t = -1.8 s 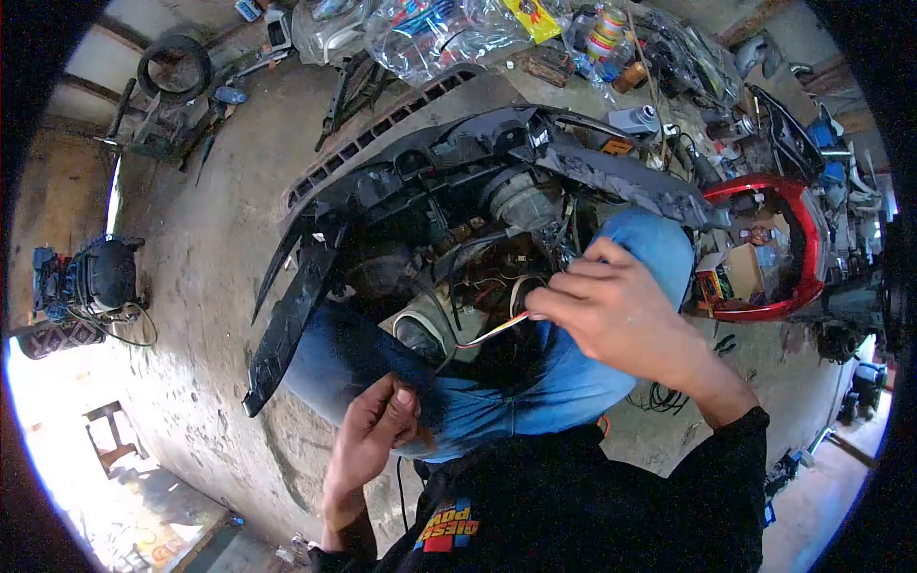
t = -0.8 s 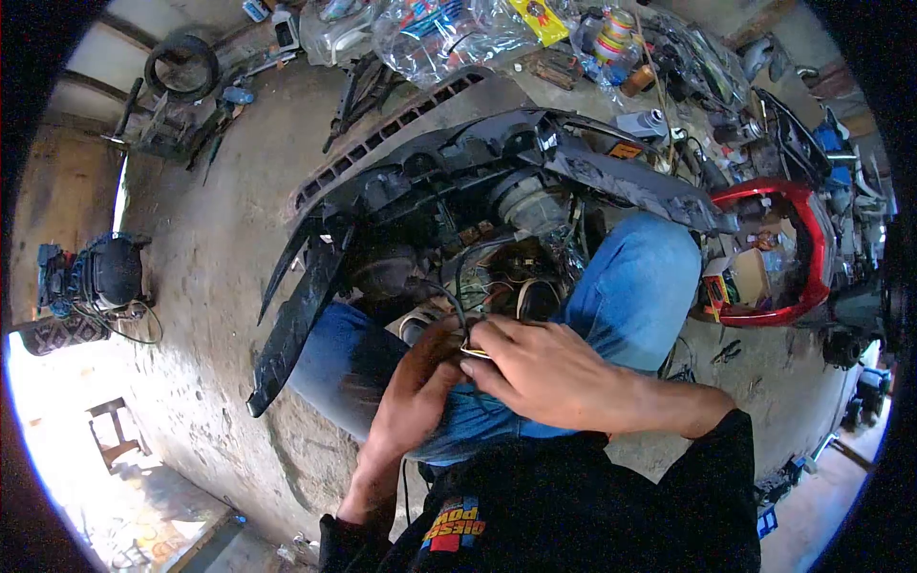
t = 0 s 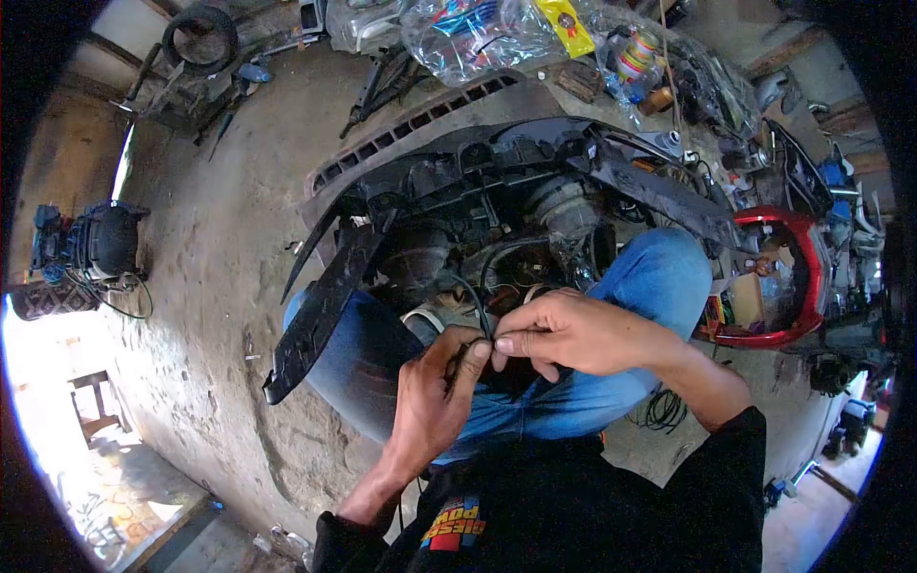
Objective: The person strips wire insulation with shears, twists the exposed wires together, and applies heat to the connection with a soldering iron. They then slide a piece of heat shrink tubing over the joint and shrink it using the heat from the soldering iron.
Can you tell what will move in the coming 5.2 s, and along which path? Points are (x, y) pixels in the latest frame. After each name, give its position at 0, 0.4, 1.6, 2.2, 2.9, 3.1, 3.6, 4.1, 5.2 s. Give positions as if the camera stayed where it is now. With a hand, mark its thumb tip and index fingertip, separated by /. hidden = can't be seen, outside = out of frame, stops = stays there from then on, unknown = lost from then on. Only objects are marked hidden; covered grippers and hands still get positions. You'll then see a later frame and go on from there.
orange-handled scissors: (608, 435) (608, 435) (608, 435) (608, 435) hidden hidden hidden (503, 373) (480, 319)
red, yellow and white wire bundle: (489, 345) (485, 310) (491, 312) (446, 320) (501, 345) (506, 338) (489, 339) (455, 356) (450, 352)
black sheathed cable: (480, 308) (469, 294) hidden hidden hidden (488, 280) stops
left hand: (481, 347)/(479, 348) (448, 332)/(454, 332) (453, 299)/(464, 271) (442, 285)/(458, 278) (458, 290)/(464, 306) (466, 284)/(462, 301) (457, 300)/(456, 305) (434, 299)/(445, 299) (437, 298)/(447, 300)
right hand: (502, 347)/(513, 365) (503, 300)/(511, 329) (527, 333)/(528, 347) (479, 382)/(473, 390) (589, 438)/(595, 432) (582, 443)/(588, 440) (629, 468)/(633, 459) (478, 398)/(513, 370) (476, 329)/(496, 280)

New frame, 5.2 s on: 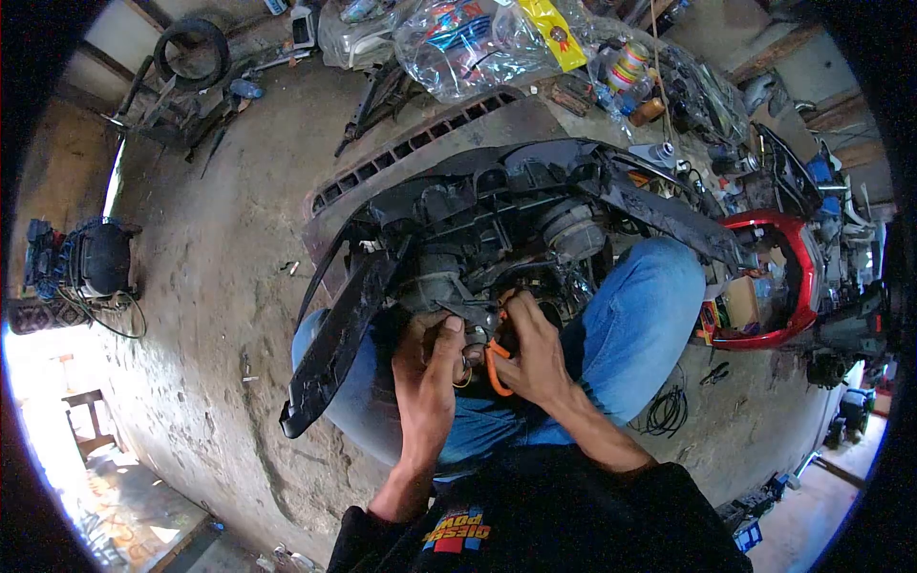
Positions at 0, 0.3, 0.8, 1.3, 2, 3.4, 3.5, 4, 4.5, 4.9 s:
orange-handled scissors: (491, 341) (490, 339) (484, 349) (553, 374) (719, 384) (582, 460) stops
red, yellow and white wire bundle: (464, 375) (466, 373) (462, 376) (494, 370) (477, 361) (492, 316) stops
black sheathed cable: (499, 303) (499, 303) (499, 303) (499, 303) hidden (602, 343) (591, 355) (558, 343) (540, 318) (536, 314)
left hand: (451, 323)/(459, 325) (451, 323)/(459, 324) (451, 320)/(459, 319) (455, 317)/(474, 301) (506, 340)/(510, 326) (588, 358)/(597, 366) (573, 373)/(555, 408) (556, 378)/(543, 376) (538, 379)/(531, 356) (532, 379)/(527, 353)
right hand: (484, 349)/(503, 301) (485, 350)/(503, 303) (472, 355)/(489, 326) (526, 392)/(523, 368) (721, 404)/(682, 389) (611, 375)/(621, 359) (606, 377)/(614, 361) (569, 374)/(574, 359) (559, 365)/(561, 351) (557, 365)/(555, 349)

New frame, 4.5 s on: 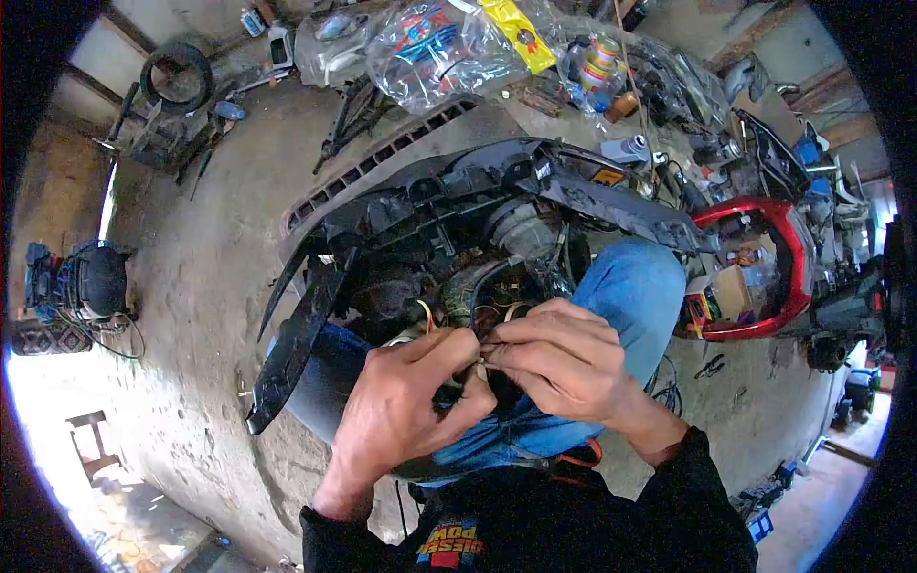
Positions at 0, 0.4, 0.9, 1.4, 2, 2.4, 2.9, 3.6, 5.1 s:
orange-handled scissors: (556, 461) (556, 461) (556, 461) (556, 461) (556, 461) (556, 461) (552, 465) (650, 438) (608, 391)
black sheathed cable: (474, 318) (472, 314) (478, 318) (486, 318) (497, 322) (524, 357) (532, 355) (530, 362) (516, 362)
left hand: (482, 379)/(473, 357) (478, 379)/(470, 354) (480, 375)/(474, 368) (472, 368)/(466, 369) (484, 363)/(488, 393) (539, 379)/(564, 371) (570, 390)/(571, 384) (556, 393)/(564, 371) (558, 384)/(541, 371)
right hand: (504, 365)/(500, 350) (503, 365)/(495, 348) (511, 369)/(503, 353) (495, 358)/(501, 344) (526, 359)/(517, 342) (569, 395)/(578, 369) (580, 475)/(572, 451) (625, 454)/(662, 409) (605, 423)/(638, 365)

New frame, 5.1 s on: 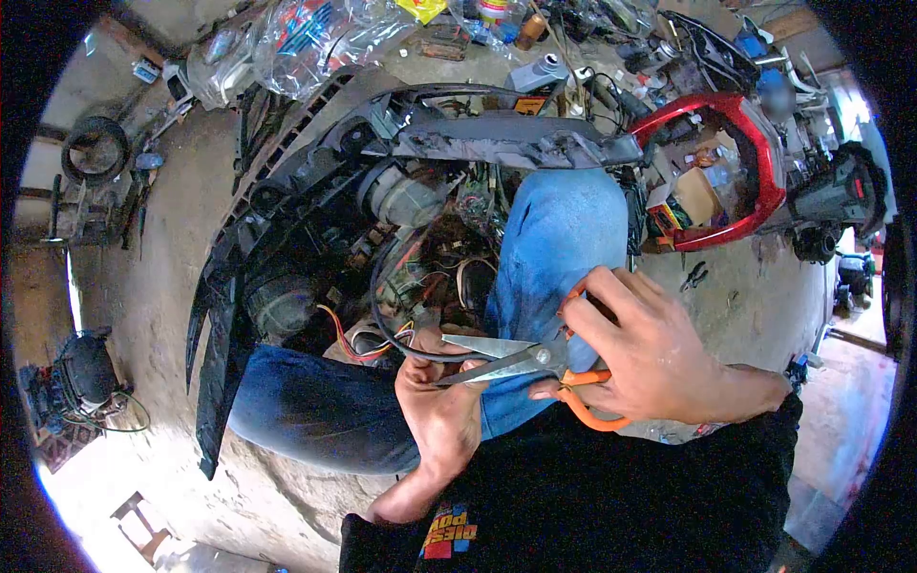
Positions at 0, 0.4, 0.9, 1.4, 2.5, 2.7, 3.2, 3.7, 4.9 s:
orange-handled scissors: (545, 357) (546, 354) (596, 354) (521, 422) stops
black sheathed cable: (415, 352) (414, 351) (411, 345) (419, 350) (395, 345) (394, 343) (376, 341) (376, 353) (357, 326)
left hand: (486, 359)/(457, 350) (487, 356)/(458, 347) (470, 367)/(463, 349) (473, 375)/(473, 350) (448, 372)/(433, 374) (444, 371)/(428, 369) (427, 371)/(417, 367) (424, 381)/(402, 380) (359, 421)/(365, 412)
right hand: (550, 394)/(575, 319) (552, 393)/(578, 320) (565, 401)/(595, 357) (549, 416)/(545, 393) (440, 360)/(426, 358) (433, 354)/(420, 352) (415, 357)/(412, 351) (430, 397)/(428, 374) (391, 408)/(380, 392)

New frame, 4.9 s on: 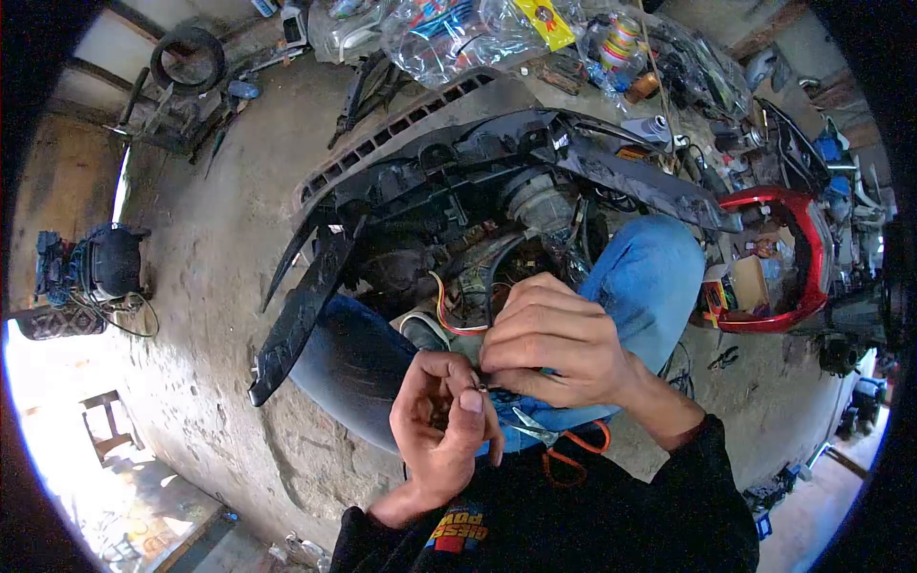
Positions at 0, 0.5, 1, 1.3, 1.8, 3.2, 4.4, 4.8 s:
black sheathed cable: (490, 298) (494, 300) (502, 298) (505, 297) (501, 299) (484, 324) stops
left hand: (467, 384)/(464, 380) (490, 372)/(478, 362) (493, 349)/(478, 336) (484, 359)/(473, 350) (472, 371)/(477, 364) (504, 386)/(496, 376) (517, 393)/(500, 371) (510, 390)/(497, 381)
right hand: (493, 381)/(494, 362) (501, 380)/(507, 354) (513, 379)/(518, 358) (515, 363)/(516, 344) (524, 369)/(515, 357) (508, 361)/(515, 357) (515, 356)/(523, 348) (512, 363)/(522, 352)

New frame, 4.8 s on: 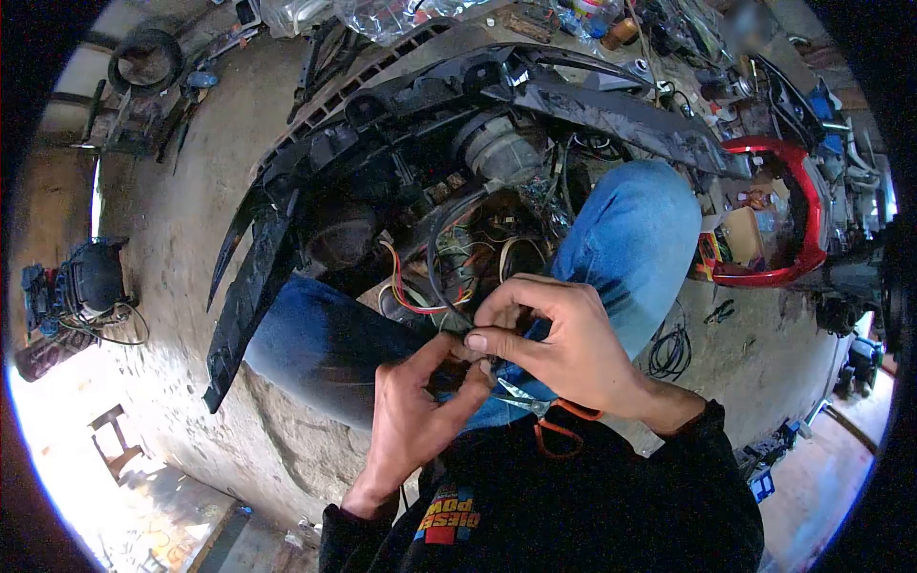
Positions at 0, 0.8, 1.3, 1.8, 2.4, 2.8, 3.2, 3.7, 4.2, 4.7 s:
black sheathed cable: (447, 301) (481, 313) (461, 313) (465, 311) (461, 310) (455, 311) (448, 315) (436, 321) (442, 317) (434, 316)
left hand: (484, 368)/(469, 357) (469, 370)/(474, 371) (495, 369)/(480, 366) (500, 380)/(501, 366) (494, 373)/(488, 352) (487, 363)/(468, 356) (486, 386)/(475, 373) (457, 388)/(446, 371) (472, 382)/(459, 366) (467, 365)/(442, 370)
right hand: (482, 340)/(493, 325) (493, 322)/(469, 336) (497, 345)/(516, 291) (559, 376)/(546, 349) (531, 363)/(535, 350) (513, 363)/(510, 355) (498, 380)/(509, 375) (496, 383)/(499, 346) (503, 388)/(495, 350) (481, 402)/(503, 376)

